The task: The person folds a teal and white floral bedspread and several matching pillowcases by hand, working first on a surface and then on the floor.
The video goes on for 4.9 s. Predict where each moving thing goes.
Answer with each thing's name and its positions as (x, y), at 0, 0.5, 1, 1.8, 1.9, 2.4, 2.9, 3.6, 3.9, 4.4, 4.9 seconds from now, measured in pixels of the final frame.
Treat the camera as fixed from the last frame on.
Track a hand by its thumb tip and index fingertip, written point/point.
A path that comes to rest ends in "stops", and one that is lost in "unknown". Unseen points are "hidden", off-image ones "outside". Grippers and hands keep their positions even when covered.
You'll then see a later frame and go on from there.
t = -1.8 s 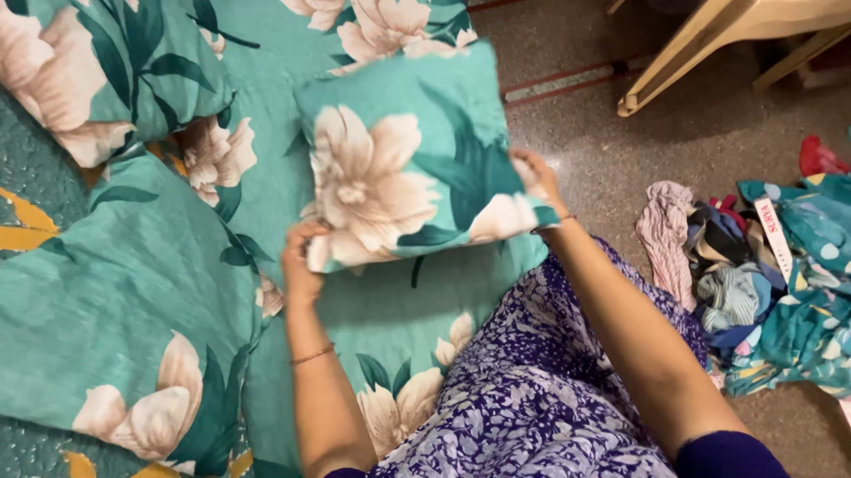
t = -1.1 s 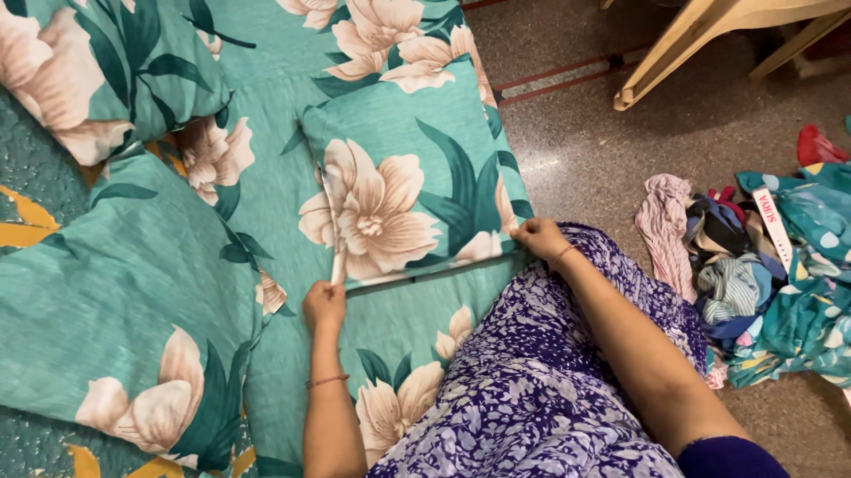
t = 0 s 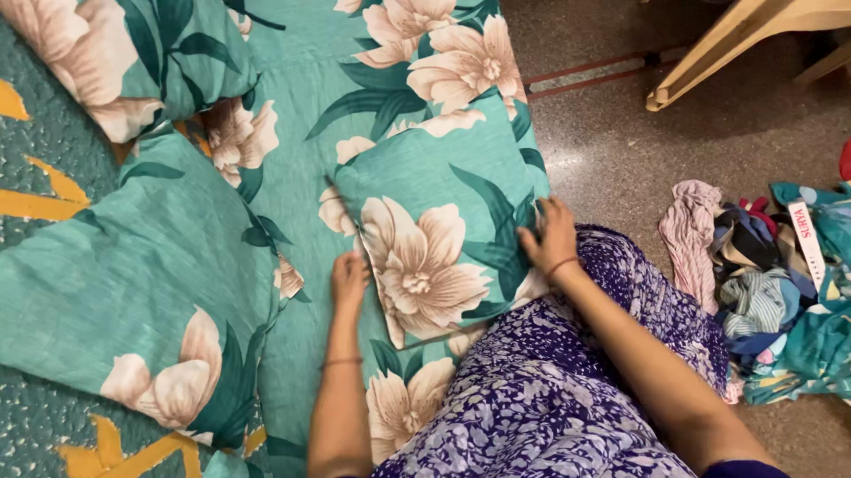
small teal floral cushion: (439, 212) (432, 235) (432, 233) (429, 239) (427, 240) (429, 239) (428, 242) (428, 242) (434, 247) (436, 250) (448, 219)
left hand: (357, 255)/(358, 255) (351, 260)/(334, 251) (395, 208)/(369, 183) (324, 224)/(305, 208) (323, 222)/(313, 213) (300, 208)/(299, 210) (505, 237)/(503, 234) (445, 261)/(441, 241) (507, 260)/(497, 228) (473, 176)/(446, 148) (418, 131)/(403, 112)
right hand: (520, 234)/(540, 201) (459, 290)/(456, 250) (462, 286)/(458, 248) (465, 289)/(462, 250) (465, 289)/(462, 250) (466, 288)/(464, 249) (511, 239)/(512, 234) (608, 206)/(643, 177) (511, 259)/(534, 225) (500, 283)/(529, 267) (508, 254)/(519, 228)

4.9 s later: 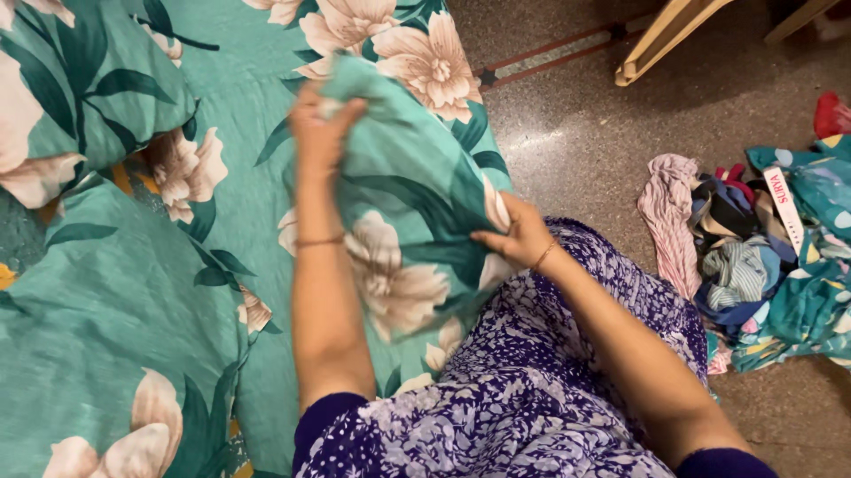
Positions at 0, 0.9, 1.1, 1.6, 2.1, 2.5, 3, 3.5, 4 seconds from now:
small teal floral cushion: (406, 206) (336, 161) (377, 176) (395, 182) (399, 186) (401, 194) (385, 228) (377, 246) (386, 249)
left hand: (363, 110)/(344, 88) (187, 214)/(155, 221) (287, 250)/(280, 242) (363, 244)/(337, 217) (348, 223)/(340, 219) (411, 253)/(399, 254) (360, 289)/(358, 291) (349, 301)/(346, 306) (359, 305)/(354, 311)
right hand: (473, 237)/(483, 209) (463, 196)/(458, 187) (450, 243)/(441, 236) (446, 247)/(441, 217) (470, 227)/(495, 190) (478, 249)/(496, 208) (466, 244)/(480, 205) (412, 205)/(409, 193) (405, 209)/(408, 208)

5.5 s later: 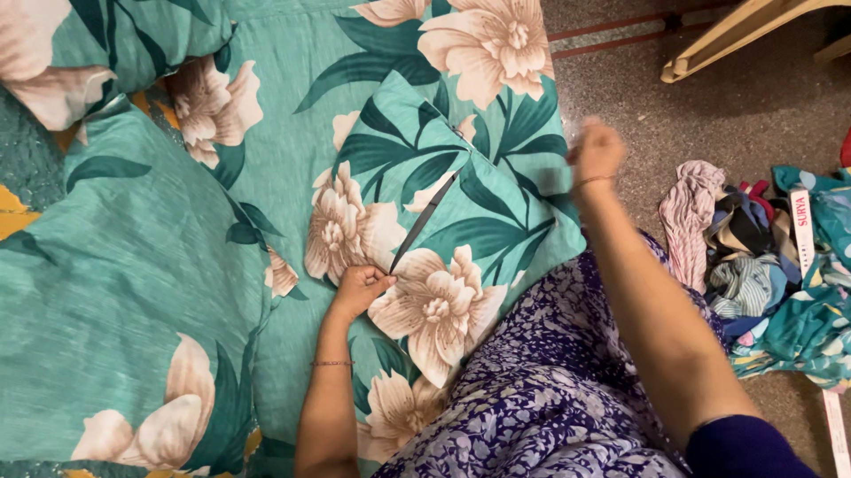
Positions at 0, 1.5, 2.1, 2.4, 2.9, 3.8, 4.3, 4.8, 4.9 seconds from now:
small teal floral cushion: (432, 226) (454, 219) (451, 224) (452, 224) stops
left hand: (394, 281)/(387, 286) (394, 259)/(388, 262) (409, 259)/(410, 251) (424, 242)/(418, 243) (445, 228)/(444, 218) (499, 216)/(499, 210) (503, 218)/(484, 225) (475, 242)/(452, 235) (458, 230)/(445, 235)
right hand: (590, 120)/(582, 141) (548, 192)/(555, 196) (474, 249)/(476, 229) (484, 216)/(490, 204) (486, 203)/(482, 198) (525, 204)/(521, 199) (523, 217)/(513, 206) (512, 214)/(504, 208) (510, 213)/(502, 209)

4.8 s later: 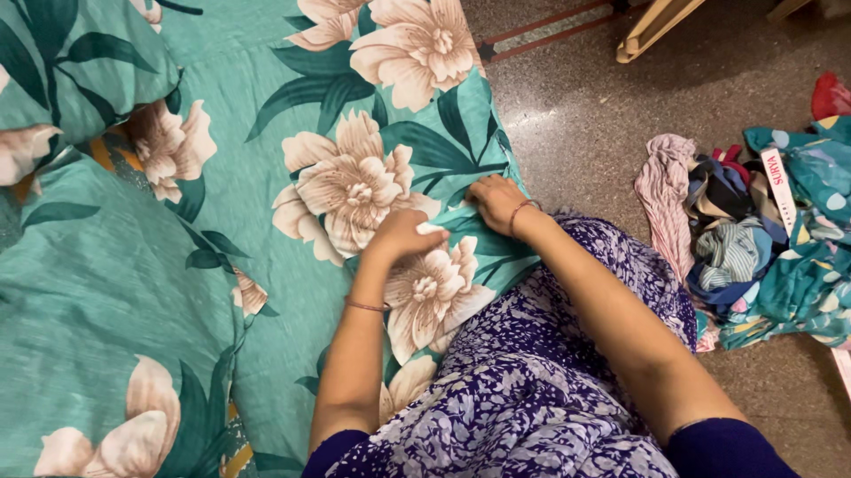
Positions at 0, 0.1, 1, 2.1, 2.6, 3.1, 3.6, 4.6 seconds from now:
small teal floral cushion: (425, 216) (425, 218) (418, 215) (412, 171) (354, 146) (386, 215) (392, 212) (396, 203)
left hand: (443, 236)/(421, 232) (426, 227)/(414, 233) (371, 245)/(364, 249) (340, 207)/(331, 210) (278, 210)/(284, 202) (288, 236)/(262, 230) (387, 232)/(352, 209) (410, 270)/(375, 243)
right hand: (477, 203)/(469, 199) (475, 203)/(468, 200) (478, 181)/(476, 178) (442, 156)/(434, 141) (378, 229)/(363, 218) (397, 283)/(394, 267) (433, 224)/(453, 180) (474, 211)/(504, 182)

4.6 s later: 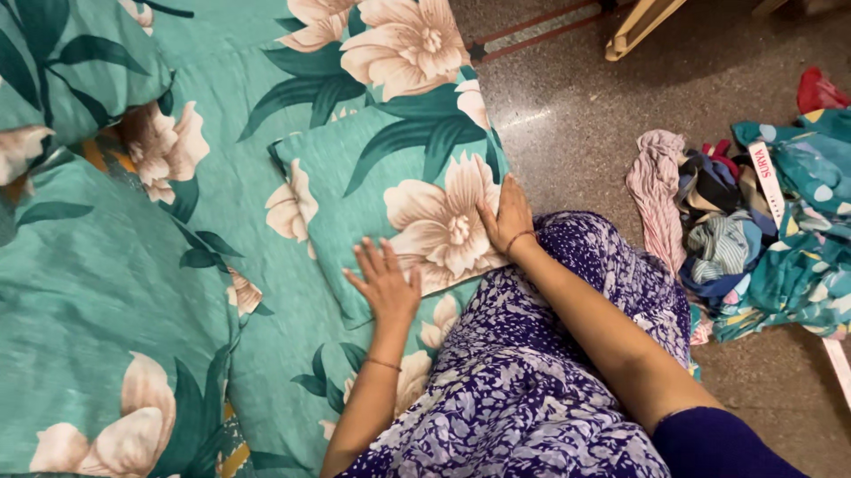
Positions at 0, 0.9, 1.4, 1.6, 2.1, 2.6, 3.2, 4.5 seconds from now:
small teal floral cushion: (402, 199) (401, 205) (403, 206) (402, 206) (402, 212) (397, 206) (395, 201) (381, 202)
left hand: (416, 266)/(381, 240) (367, 188)/(328, 168) (422, 164)/(393, 133) (420, 148)/(391, 121) (324, 153)/(284, 144) (415, 156)/(392, 127) (410, 156)/(377, 130) (407, 235)/(371, 209)
right hand: (480, 205)/(511, 176) (477, 213)/(509, 181) (480, 215)/(510, 187) (483, 217)/(512, 189) (477, 212)/(509, 176) (424, 173)/(426, 131) (422, 157)/(454, 117) (433, 230)/(433, 189)

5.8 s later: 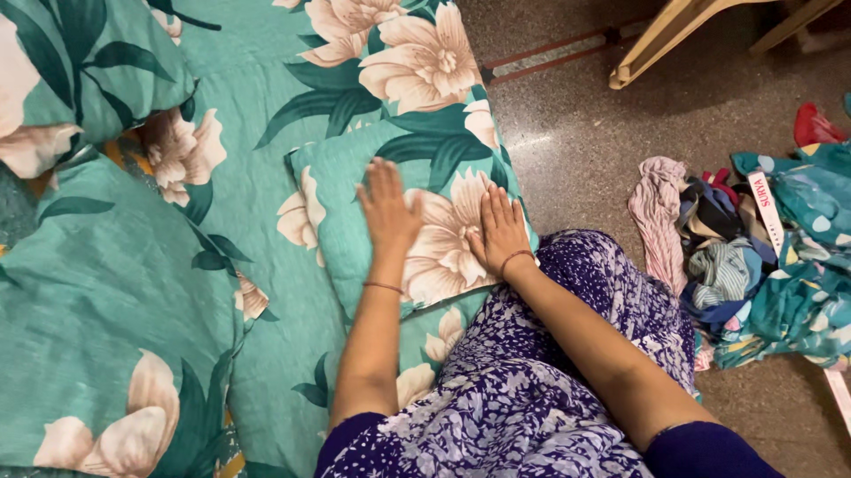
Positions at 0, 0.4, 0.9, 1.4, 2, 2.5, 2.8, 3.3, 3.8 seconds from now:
small teal floral cushion: (412, 210) (414, 208) (413, 209) (407, 202) (427, 155) (538, 20) outside outside outside
left hand: (419, 193)/(387, 162) (338, 202)/(300, 197) (325, 204)/(326, 208) (342, 203)/(338, 200) (376, 164)/(358, 125) (432, 44)/outside outside outside (622, 269)/(561, 228)
right hand: (469, 234)/(488, 194) (470, 233)/(490, 192) (469, 231)/(491, 192) (466, 225)/(490, 186) (516, 147)/(508, 158) (698, 3)/outside outside outside outside

